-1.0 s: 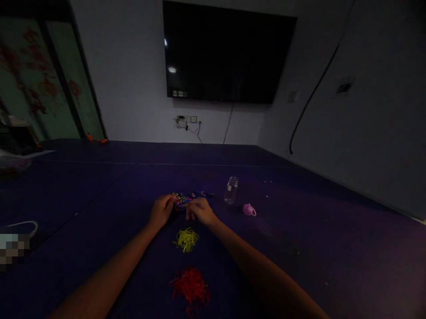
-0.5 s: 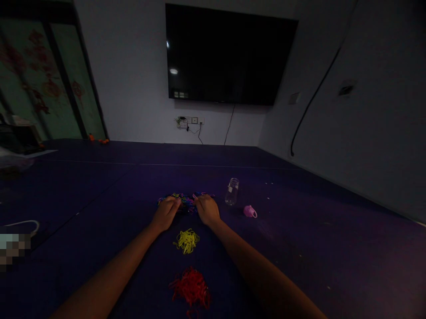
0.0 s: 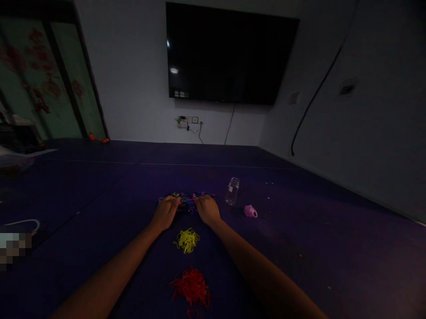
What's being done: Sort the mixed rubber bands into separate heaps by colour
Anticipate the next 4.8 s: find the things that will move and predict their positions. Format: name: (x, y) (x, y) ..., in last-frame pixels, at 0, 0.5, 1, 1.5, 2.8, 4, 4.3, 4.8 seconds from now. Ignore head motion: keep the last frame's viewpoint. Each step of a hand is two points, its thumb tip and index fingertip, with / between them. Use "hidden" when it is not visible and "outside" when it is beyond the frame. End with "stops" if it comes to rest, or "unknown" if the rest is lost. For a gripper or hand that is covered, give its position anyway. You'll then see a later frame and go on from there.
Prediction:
left hand: (179, 199)/(182, 208) (181, 205)/(185, 206) (179, 207)/(184, 208) (174, 207)/(179, 208) (173, 207)/(178, 206) (177, 206)/(181, 204) stops
right hand: (195, 199)/(195, 205) (193, 198)/(189, 209) (188, 201)/(186, 218) (183, 210)/(180, 212) (193, 194)/(189, 211) (187, 204)/(189, 215) (187, 204)/(189, 215) (190, 201)/(189, 207)

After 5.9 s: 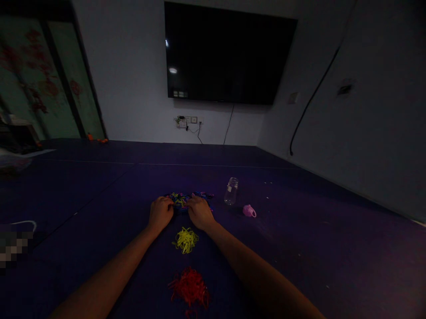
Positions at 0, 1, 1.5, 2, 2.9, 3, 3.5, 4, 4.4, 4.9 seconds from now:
yellow rubber band: hidden hidden (183, 200) (183, 201) (183, 207) (182, 207) (182, 207) (183, 208) (178, 220) (176, 235)
left hand: (170, 207)/(177, 206) (172, 209)/(182, 208) (170, 207)/(182, 205) (177, 204)/(182, 205) (181, 207)/(184, 204) (181, 206)/(183, 203) (182, 206)/(183, 201) (183, 208)/(182, 204) (175, 196)/(175, 203) (174, 195)/(175, 203)
right hand: (190, 209)/(184, 209) (185, 212)/(179, 209) (192, 203)/(184, 204) (192, 202)/(185, 204) (184, 210)/(180, 211) (184, 210)/(178, 212) (184, 210)/(179, 212) (187, 209)/(180, 211) (179, 221)/(180, 221) (180, 228)/(179, 224)

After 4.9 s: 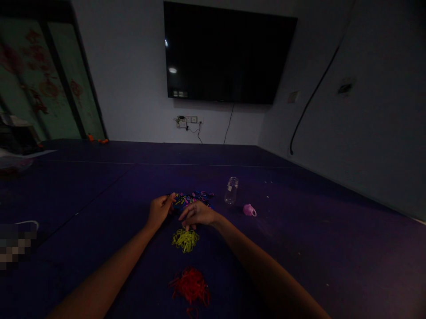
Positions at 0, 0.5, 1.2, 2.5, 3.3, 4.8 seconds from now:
left hand: (174, 194)/(175, 203) (176, 202)/(179, 200) (175, 206)/(178, 207) (180, 208)/(186, 207) (178, 208)/(184, 211) (181, 207)/(189, 204)
right hand: (181, 227)/(179, 223) (186, 207)/(190, 215) (196, 199)/(196, 204) (193, 203)/(189, 205) (195, 201)/(189, 200) (190, 204)/(187, 205)

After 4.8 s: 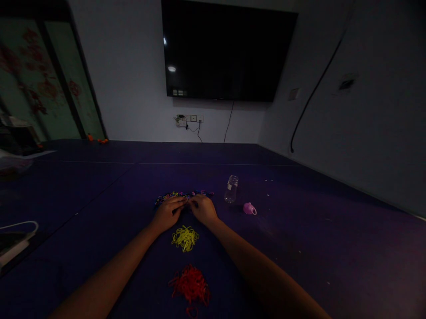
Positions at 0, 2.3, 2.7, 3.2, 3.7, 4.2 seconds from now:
right hand: (190, 203)/(187, 205) (194, 203)/(190, 201) (194, 203)/(189, 200) (194, 203)/(188, 199) (189, 208)/(183, 197) (199, 204)/(189, 194)

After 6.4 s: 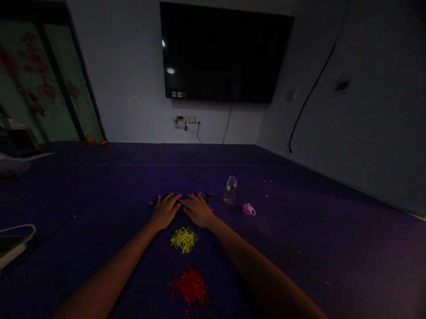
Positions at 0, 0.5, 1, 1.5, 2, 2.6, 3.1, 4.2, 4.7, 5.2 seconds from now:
left hand: (178, 205)/(183, 198) (177, 205)/(180, 194) (172, 202)/(175, 192) (176, 205)/(181, 204) (174, 205)/(180, 205) (172, 200)/(177, 199) (176, 203)/(180, 204) (175, 206)/(182, 206) (176, 204)/(179, 206) (175, 204)/(177, 204)
right hand: (185, 211)/(178, 202) (202, 202)/(194, 193) (195, 207)/(185, 195) (187, 210)/(181, 204) (187, 210)/(180, 205) (186, 209)/(182, 207) (186, 208)/(181, 208) (186, 208)/(183, 211) (184, 209)/(178, 210) (184, 209)/(178, 210)

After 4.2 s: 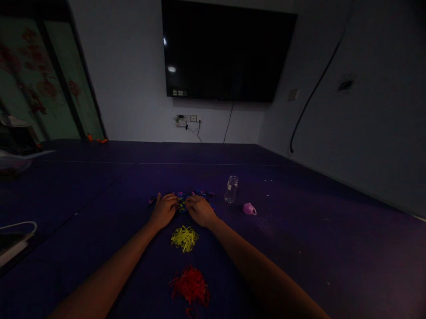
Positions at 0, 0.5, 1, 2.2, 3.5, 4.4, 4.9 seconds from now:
left hand: (175, 205)/(183, 205) (176, 203)/(179, 205) (175, 203)/(177, 203) (174, 199)/(176, 202) (171, 197)/(173, 198) (179, 200)/(180, 204) (183, 204)/(182, 210)
right hand: (187, 207)/(183, 210) (185, 208)/(179, 209) (184, 208)/(178, 209) (186, 207)/(179, 205) (186, 205)/(179, 200) (182, 209)/(177, 209) (181, 209)/(181, 203)

